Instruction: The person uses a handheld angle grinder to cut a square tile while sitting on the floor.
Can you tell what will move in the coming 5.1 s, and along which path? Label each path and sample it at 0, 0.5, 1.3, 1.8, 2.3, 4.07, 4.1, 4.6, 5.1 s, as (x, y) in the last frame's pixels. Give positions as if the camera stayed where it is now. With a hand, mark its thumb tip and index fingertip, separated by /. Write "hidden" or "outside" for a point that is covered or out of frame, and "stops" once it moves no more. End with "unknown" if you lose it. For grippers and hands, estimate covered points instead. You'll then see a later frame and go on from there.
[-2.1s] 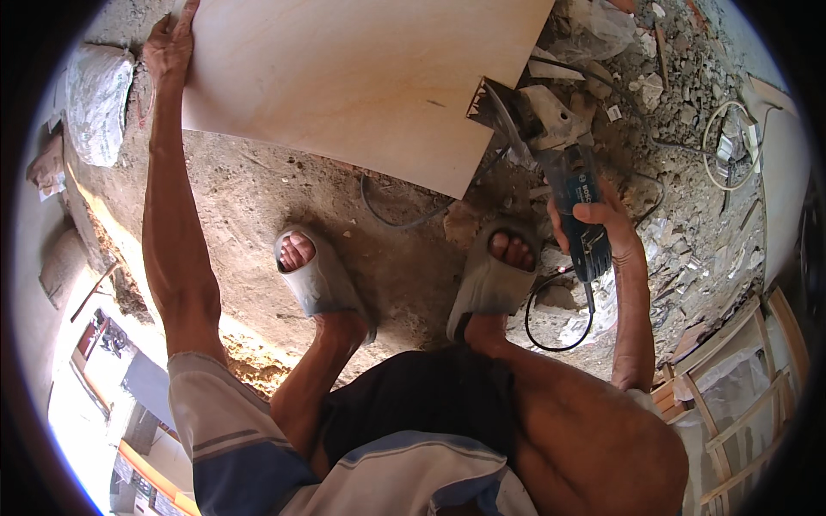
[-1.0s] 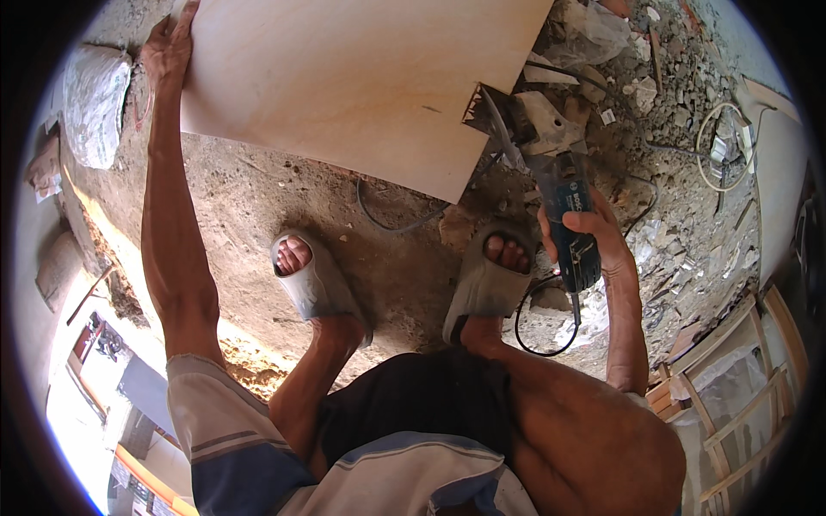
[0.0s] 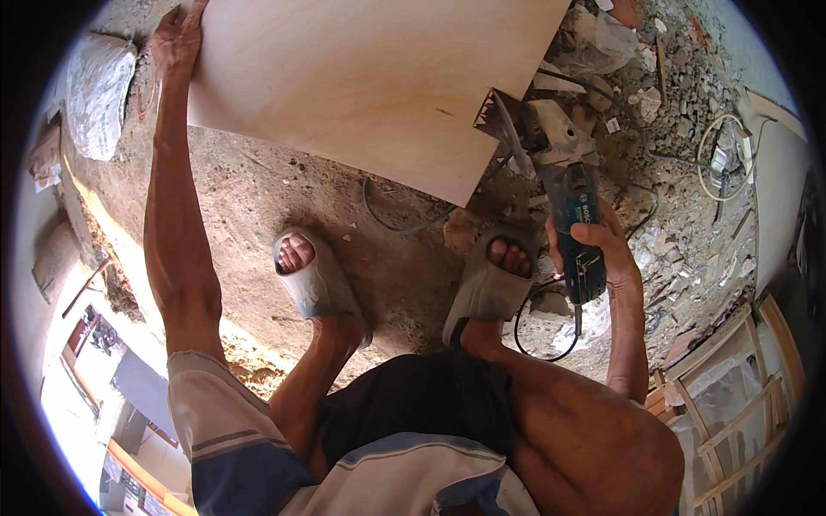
left hand: outside/(191, 9) outside/(170, 19) outside/(173, 12) outside/(176, 9) outside/(183, 7) outside/(165, 16) outside/(170, 13) outside/(194, 4) outside/(186, 7)
right hand: (578, 227)/(553, 196) (575, 227)/(550, 198) (579, 226)/(552, 196) (579, 228)/(551, 195) (580, 224)/(554, 193) (586, 230)/(563, 210) (587, 231)/(565, 211) (585, 232)/(564, 218) (586, 229)/(563, 210)

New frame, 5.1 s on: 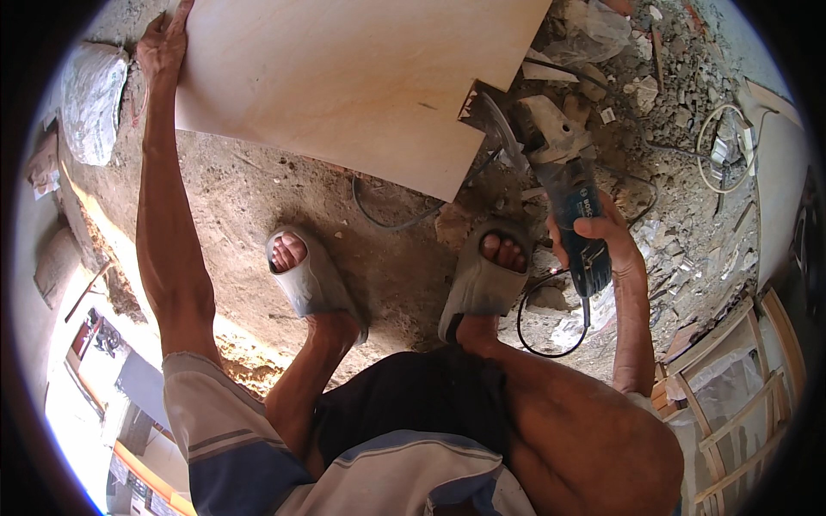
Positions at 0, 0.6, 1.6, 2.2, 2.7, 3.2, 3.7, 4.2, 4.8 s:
right hand: (579, 223)/(556, 202) (580, 221)/(559, 206) (579, 215)/(554, 198) (580, 219)/(556, 202) (577, 218)/(553, 202) (578, 218)/(553, 196) (579, 219)/(554, 195) (578, 218)/(556, 190) (575, 216)/(547, 182)

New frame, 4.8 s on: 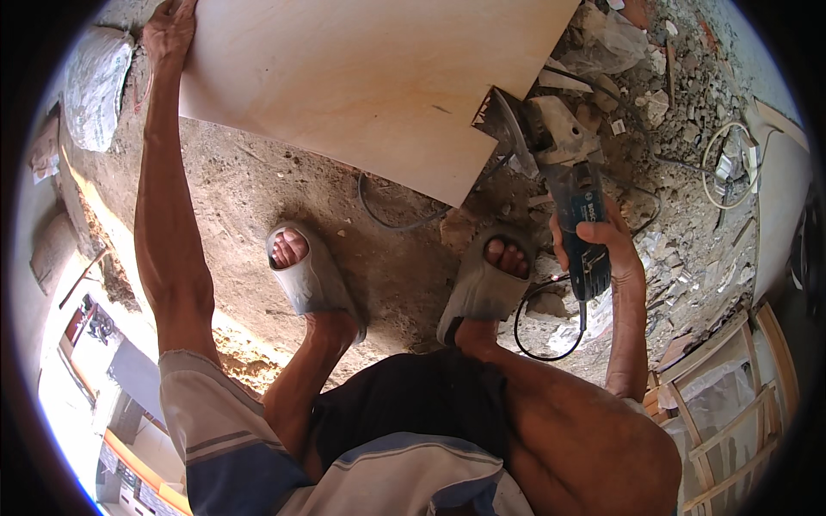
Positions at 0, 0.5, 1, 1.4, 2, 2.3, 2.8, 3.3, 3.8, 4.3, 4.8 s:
right hand: (583, 226)/(556, 190) (585, 226)/(558, 191) (585, 226)/(560, 193) (585, 226)/(560, 195) (585, 227)/(561, 196) (585, 226)/(562, 194) (582, 225)/(558, 192) (588, 228)/(567, 207) (587, 233)/(565, 210) (584, 229)/(562, 212) (581, 233)/(562, 204)

